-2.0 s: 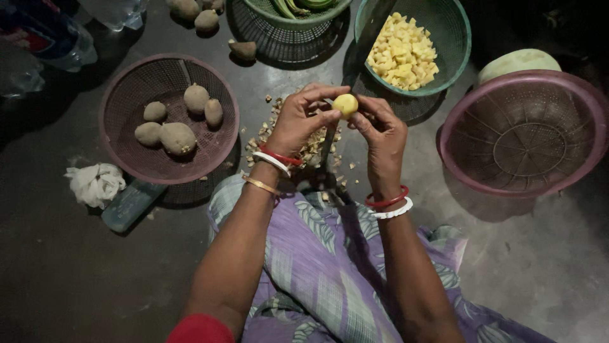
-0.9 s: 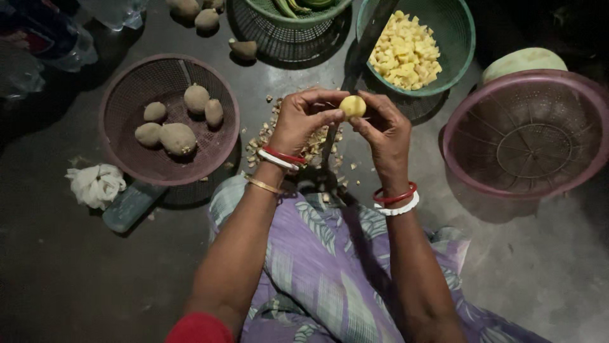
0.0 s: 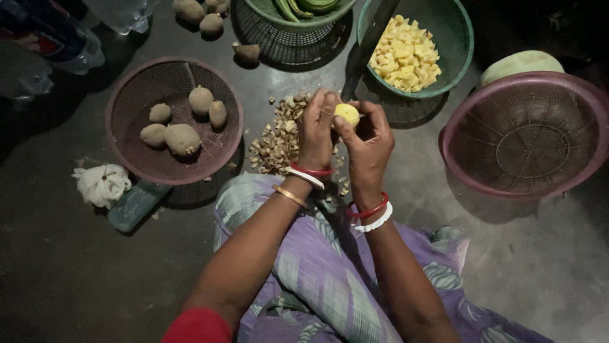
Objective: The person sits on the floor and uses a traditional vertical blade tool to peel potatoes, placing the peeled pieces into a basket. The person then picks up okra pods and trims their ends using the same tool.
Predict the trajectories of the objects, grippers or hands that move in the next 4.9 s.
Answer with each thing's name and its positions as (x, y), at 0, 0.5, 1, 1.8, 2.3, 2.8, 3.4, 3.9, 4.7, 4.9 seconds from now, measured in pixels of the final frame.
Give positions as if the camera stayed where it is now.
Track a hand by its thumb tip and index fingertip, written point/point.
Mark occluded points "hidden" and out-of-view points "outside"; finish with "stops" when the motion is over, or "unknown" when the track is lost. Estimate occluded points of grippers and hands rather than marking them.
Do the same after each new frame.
left hand: (330, 94)/(336, 108) (348, 92)/(342, 97) (346, 86)/(342, 89) (344, 94)/(341, 97) (346, 88)/(337, 100) (345, 87)/(340, 91) (345, 99)/(337, 103) (350, 86)/(344, 94) (346, 76)/(341, 83) (345, 76)/(340, 85)
right hand: (340, 117)/(350, 106) (368, 86)/(361, 106) (368, 79)/(367, 102) (373, 90)/(359, 105) (366, 87)/(359, 101) (364, 86)/(358, 98) (363, 100)/(356, 107) (366, 87)/(359, 97) (368, 76)/(362, 91) (368, 77)/(362, 91)

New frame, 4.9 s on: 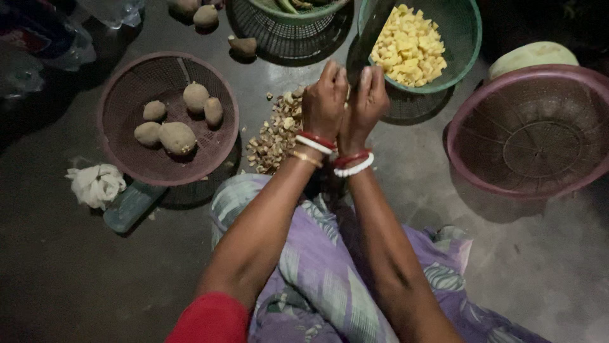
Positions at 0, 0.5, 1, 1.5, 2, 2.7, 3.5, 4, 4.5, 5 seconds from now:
peeled potato: hidden hidden (350, 102) (346, 99) (353, 112) (355, 134) (417, 59) hidden hidden hidden
left hand: (343, 68)/(339, 77) (356, 91)/(346, 98) (348, 77)/(337, 32) (344, 73)/(349, 40) (343, 91)/(337, 46) (347, 104)/(362, 68) (328, 87)/(329, 69) (339, 73)/(357, 85) (328, 75)/(348, 89) (327, 77)/(347, 88)
right hand: (368, 69)/(361, 84) (366, 96)/(359, 104) (367, 79)/(359, 88) (363, 77)/(357, 85) (368, 96)/(352, 102) (368, 112)/(357, 113) (452, 36)/(468, 20) (403, 81)/(404, 56) (390, 84)/(392, 74) (344, 64)/(344, 28)

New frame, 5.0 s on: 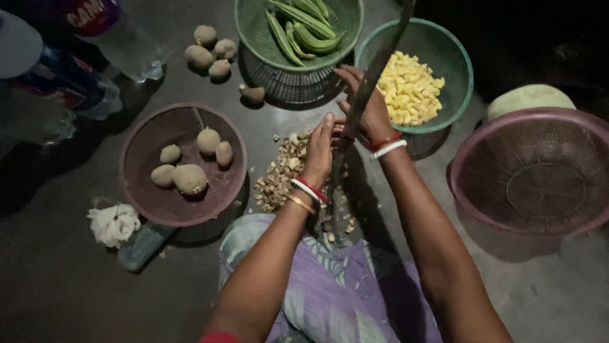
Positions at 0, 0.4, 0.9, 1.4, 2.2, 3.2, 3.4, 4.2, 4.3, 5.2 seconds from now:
light green mesh basket: (299, 21) (299, 31) (297, 81) (290, 95) (298, 92) stops
bunch of long okra pods: (304, 30) (304, 30) (304, 30) (304, 30) (304, 30) (300, 101) (302, 104) (302, 83) (300, 71) (415, 196)
left hand: (328, 115)/(348, 123) (288, 110)/(286, 108) (291, 132)/(275, 126) (283, 141)/(238, 139) (298, 113)/(296, 95) (279, 129)/(287, 90) (285, 128)/(291, 97) (300, 115)/(316, 80) (309, 96)/(310, 54) (422, 240)/(422, 191)
right hand: (344, 102)/(343, 70) (334, 97)/(321, 80) (382, 132)/(390, 110) (398, 139)/(402, 128) (364, 160)/(360, 148) (364, 182)/(358, 172) (362, 183)/(356, 174) (371, 174)/(364, 164) (374, 170)/(366, 159) (426, 182)/(421, 160)

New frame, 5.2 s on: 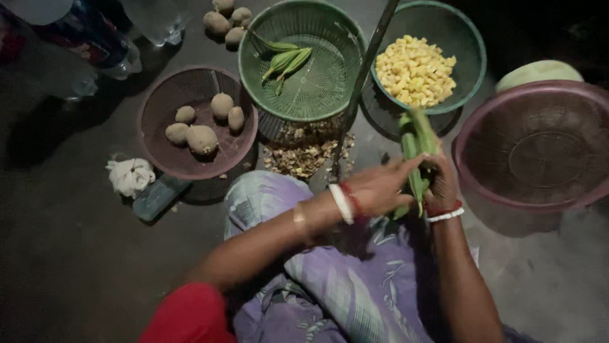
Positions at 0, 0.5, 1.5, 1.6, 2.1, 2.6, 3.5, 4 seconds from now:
bunch of long okra pods: (415, 157) (379, 152) (373, 158) (374, 156) (376, 161) stops
bunch of short okra pods: (286, 60) (297, 63) (284, 24) (287, 19) (419, 154) (391, 137) hidden hidden
single okra pod: hidden hidden hidden (290, 68) (308, 77) (311, 78) (357, 148) (371, 163)
small stubby okra pod: hidden hidden hidden hidden hidden hidden (375, 130) (391, 136)
left hand: (419, 195)/(421, 150) (284, 58)/(283, 49) (292, 42)/(289, 3) (291, 46)/(277, 4) (409, 196)/(420, 137) (308, 84)/(314, 63) (355, 133)/(369, 117) (380, 155)/(386, 121)
right hand: (428, 149)/(424, 131) (393, 149)/(408, 125) (377, 163)/(384, 129) (380, 157)/(390, 125) (432, 148)/(423, 127) (387, 147)/(394, 129) (387, 138)/(380, 122) (408, 137)/(399, 130)

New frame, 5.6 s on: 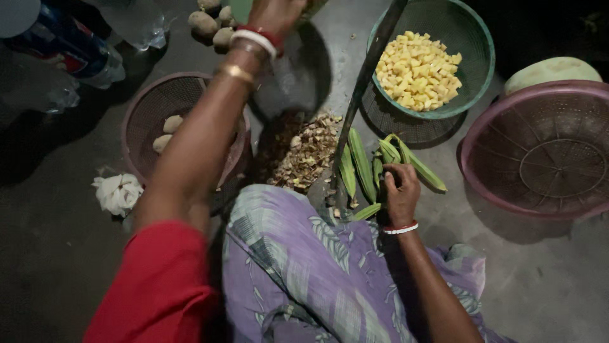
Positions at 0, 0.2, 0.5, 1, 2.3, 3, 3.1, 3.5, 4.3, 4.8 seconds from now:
light green mesh basket: (262, 10) (295, 19) stops
bunch of short okra pods: (390, 154) (390, 154) (390, 154) (399, 165) (383, 153) hidden hidden hidden hidden hidden
small stubby okra pod: hidden hidden hidden hidden hidden (355, 150) (353, 143) (339, 133) (332, 128) (340, 126)
right hand: (387, 175)/(387, 168) (387, 174)/(387, 167) (390, 174)/(392, 167) (419, 177)/(426, 167) (365, 178)/(400, 147) (367, 154)/(369, 135) (365, 148)/(367, 129) (348, 146)/(354, 123) (335, 140)/(347, 122) (354, 133)/(356, 121)

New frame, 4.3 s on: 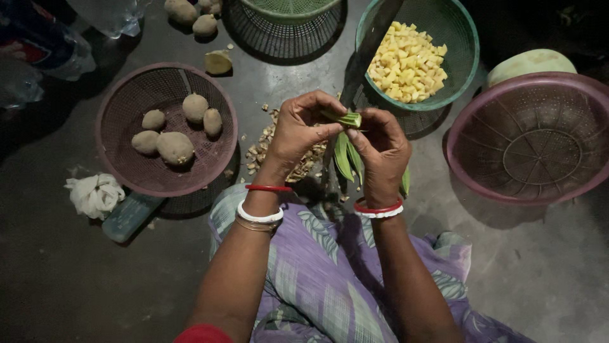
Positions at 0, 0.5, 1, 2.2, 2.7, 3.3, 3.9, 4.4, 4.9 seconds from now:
left hand: (342, 127)/(340, 112) (343, 122)/(344, 109) (342, 116)/(345, 107) (341, 130)/(341, 119) (337, 116)/(339, 111) stops
right hand: (350, 132)/(363, 114) (368, 125)/(370, 113) (356, 122)/(358, 108) (348, 136)/(357, 114) (341, 131)/(349, 111) (345, 121)/(354, 102) (357, 118)/(357, 98) (345, 130)/(352, 109) (345, 120)/(354, 103)

